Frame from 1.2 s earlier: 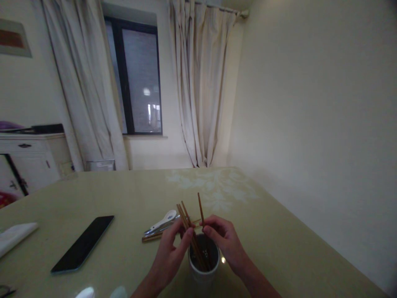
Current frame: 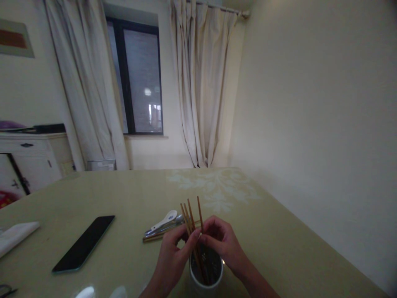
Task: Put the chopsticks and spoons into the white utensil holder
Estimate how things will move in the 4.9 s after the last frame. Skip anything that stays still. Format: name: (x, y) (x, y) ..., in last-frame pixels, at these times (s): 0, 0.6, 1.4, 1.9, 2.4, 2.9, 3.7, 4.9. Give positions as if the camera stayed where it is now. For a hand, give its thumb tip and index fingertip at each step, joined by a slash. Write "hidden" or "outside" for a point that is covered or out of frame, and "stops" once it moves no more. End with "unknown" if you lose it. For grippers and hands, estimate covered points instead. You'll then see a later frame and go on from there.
single wooden chopstick: (161, 237) (161, 237) (161, 237) (177, 233) (193, 233) (239, 206) (204, 238) hidden
single wooden chopstick: (161, 234) (161, 234) (161, 234) (161, 234) (161, 234) (174, 231) (185, 221) (220, 229)
left hand: (199, 232)/(199, 237) (199, 230)/(199, 243) (195, 235)/(200, 231) (176, 229)/(177, 233) (195, 232)/(196, 236) (178, 225)/(180, 226) (185, 222)/(187, 224) (198, 230)/(202, 227)
right hand: (199, 238)/(204, 233) (201, 233)/(205, 236) (201, 233)/(205, 236) (212, 213)/(208, 230) (199, 227)/(197, 233) (249, 199)/(245, 198) (210, 220)/(205, 218) (224, 210)/(219, 202)

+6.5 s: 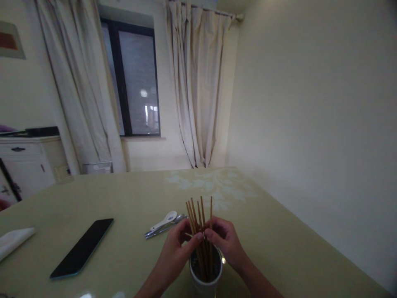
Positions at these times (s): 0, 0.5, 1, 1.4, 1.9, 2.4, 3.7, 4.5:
metal spoon: (164, 228) (164, 228) (164, 228) (178, 228) (193, 228) (238, 212) (205, 228) (205, 228)
white ceramic spoon: (166, 220) (166, 220) (166, 220) (166, 220) (166, 220) (166, 220) (168, 218) (209, 213)
left hand: (202, 233)/(203, 226) (180, 219)/(179, 225) (166, 225)/(168, 225) (172, 227)/(174, 229) (189, 227)/(192, 228) (187, 223)/(195, 222) (163, 221)/(166, 217) (187, 223)/(193, 219)
right hand: (205, 231)/(204, 233) (216, 211)/(207, 225) (206, 215)/(208, 230) (205, 216)/(207, 231) (203, 218)/(202, 225) (246, 197)/(246, 199) (211, 214)/(210, 221) (218, 206)/(218, 208)

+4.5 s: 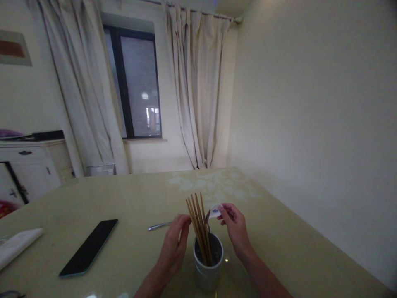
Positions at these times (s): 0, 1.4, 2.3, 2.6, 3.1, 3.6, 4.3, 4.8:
white utensil holder: (208, 260) (211, 257) (212, 259) (212, 259) (207, 246) (208, 228) (249, 205) (252, 207)
metal spoon: (208, 228) (218, 231) (213, 222) (213, 222) (213, 222) (213, 222) hidden hidden
white ceramic spoon: (212, 213) (249, 197) stops
metal spoon: (164, 224) (164, 224) (205, 224) (237, 202) (215, 221) (215, 221) hidden hidden
left hand: (190, 223)/(195, 219) (213, 291)/(215, 236) (200, 231)/(199, 233) (201, 249)/(201, 217) (212, 268)/(206, 227) (206, 252)/(202, 222) (198, 239)/(199, 233) (200, 252)/(205, 237)
right hand: (220, 207)/(220, 208) (219, 220)/(217, 215) (210, 215)/(209, 220) (248, 197)/(246, 199) (221, 214)/(219, 209) (203, 245)/(206, 213) (242, 204)/(255, 197) (191, 242)/(187, 230)

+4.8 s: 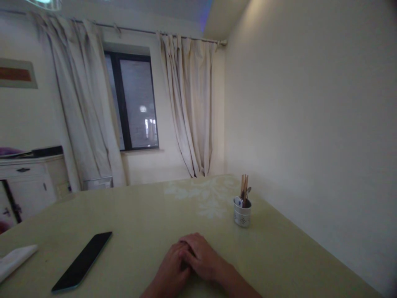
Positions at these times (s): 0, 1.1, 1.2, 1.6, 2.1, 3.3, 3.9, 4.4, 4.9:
white utensil holder: (242, 213) (242, 213) (242, 213) (242, 213) (242, 213) (220, 218) (180, 258) (182, 258) (182, 255)
bunch of wooden chopsticks: (244, 190) (244, 190) (244, 190) (244, 190) (244, 190) (244, 190) (174, 225) (160, 212) (141, 242)
left hand: (192, 260)/(197, 245) (194, 261)/(204, 250) (194, 261)/(204, 251) (194, 260)/(203, 255) (170, 236)/(174, 237) (182, 237)/(171, 249) (174, 203)/(181, 202) (147, 178)/(152, 192) (143, 205)/(144, 216)
right hand: (182, 249)/(179, 237) (182, 259)/(182, 242) (182, 260)/(181, 245) (180, 260)/(182, 250) (238, 201)/(257, 198) (214, 216)/(222, 204) (176, 285)/(179, 233) (177, 280)/(181, 232) (178, 278)/(182, 231)

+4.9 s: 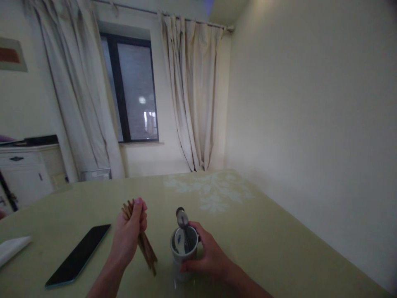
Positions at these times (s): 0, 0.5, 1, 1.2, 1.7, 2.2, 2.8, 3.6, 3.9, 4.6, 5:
bunch of wooden chopsticks: (141, 236) (142, 249) (139, 249) (142, 245) (143, 242) (143, 237) (143, 234) (145, 239) stops
left hand: (143, 198)/(145, 210) (172, 219)/(171, 220) (167, 231)/(160, 218) (168, 228)/(158, 218) (159, 216)/(157, 216) (157, 212)/(153, 210) (154, 213)/(150, 212) (159, 217)/(157, 212) unknown

